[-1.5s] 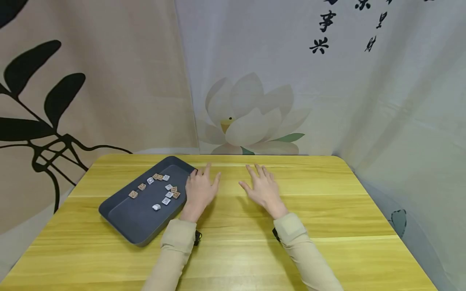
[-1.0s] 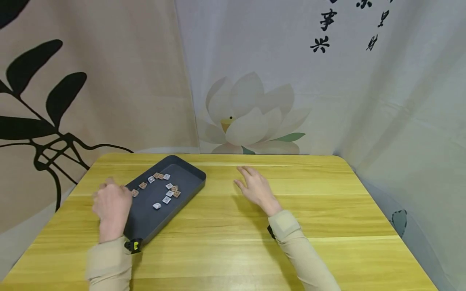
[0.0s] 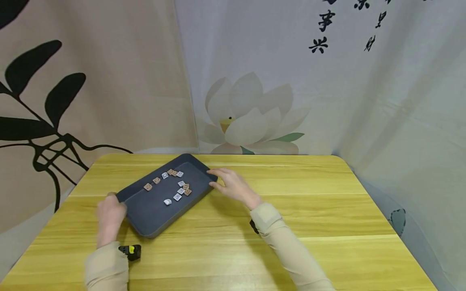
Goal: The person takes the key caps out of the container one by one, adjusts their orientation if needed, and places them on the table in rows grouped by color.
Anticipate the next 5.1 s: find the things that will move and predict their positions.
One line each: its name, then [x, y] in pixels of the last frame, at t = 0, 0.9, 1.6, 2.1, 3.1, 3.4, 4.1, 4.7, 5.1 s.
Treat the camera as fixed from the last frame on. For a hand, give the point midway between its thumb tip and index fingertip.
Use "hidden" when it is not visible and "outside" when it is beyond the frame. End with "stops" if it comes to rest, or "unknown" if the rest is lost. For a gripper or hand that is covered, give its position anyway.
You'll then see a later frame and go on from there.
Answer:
dark gray tray: [166, 195] [189, 194] stops
tan key cap: [186, 187] [186, 187] [207, 191] [211, 182] [239, 170] [248, 169] [257, 178] [255, 183] [255, 184]
left hand: [114, 202] [143, 184] stops
right hand: [204, 177] [201, 187] [201, 190] [205, 182] [232, 170] [241, 169] [250, 177] [248, 183] [248, 181]

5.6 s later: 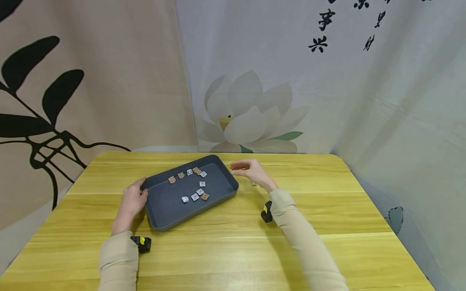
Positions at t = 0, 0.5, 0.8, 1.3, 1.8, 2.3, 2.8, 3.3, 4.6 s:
tan key cap: [205, 196] [205, 196] [205, 196] [206, 195] [206, 194] [211, 184] [226, 177] [250, 172] [264, 181]
right hand: [227, 169] [201, 182] [199, 192] [199, 197] [199, 196] [204, 185] [220, 176] [242, 173] [256, 182]

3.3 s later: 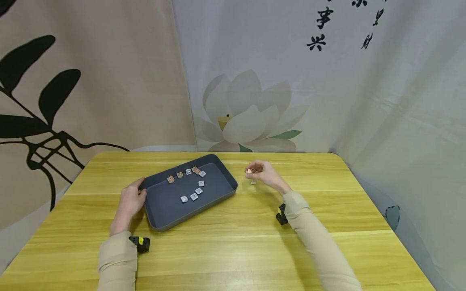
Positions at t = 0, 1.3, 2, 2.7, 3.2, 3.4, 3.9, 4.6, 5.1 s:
tan key cap: [249, 171] [263, 180] stops
right hand: [241, 172] [255, 181] [255, 182] [255, 180] [247, 165] [235, 162] [205, 165] [200, 170] [195, 176]

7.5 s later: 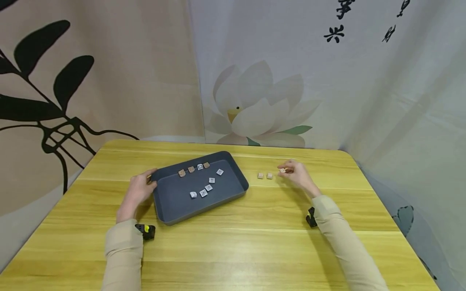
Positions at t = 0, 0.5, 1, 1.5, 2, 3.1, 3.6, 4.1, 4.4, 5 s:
tan key cap: [206, 165] [206, 165] [206, 165] [206, 165] [206, 165] [211, 171] [215, 170] [227, 162] [239, 161] [270, 164]
right hand: [274, 170] [273, 172] [270, 176] [269, 174] [250, 156] [206, 172] [210, 171] [221, 162] [233, 162] [264, 164]

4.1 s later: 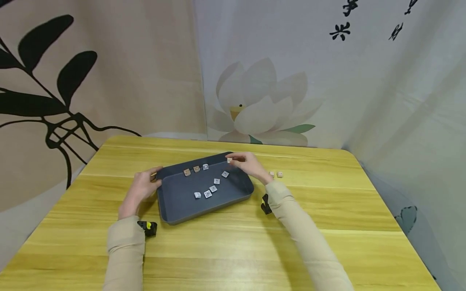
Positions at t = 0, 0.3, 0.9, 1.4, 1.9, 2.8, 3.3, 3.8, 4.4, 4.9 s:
tan key cap: [229, 160] [242, 159] [273, 162] [287, 167] [290, 173] stops
right hand: [224, 160] [236, 160] [266, 162] [280, 167] [283, 173] [282, 174] [282, 169] [263, 155] [222, 157] [200, 167]

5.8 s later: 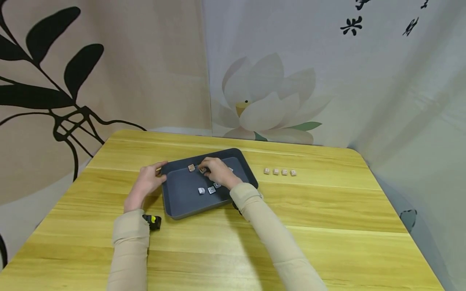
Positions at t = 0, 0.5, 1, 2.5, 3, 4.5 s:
tan key cap: [202, 170] [206, 170] [222, 160] [298, 165] [301, 172] [302, 172]
right hand: [197, 171] [200, 170] [217, 157] [293, 164] [296, 171] [298, 169]

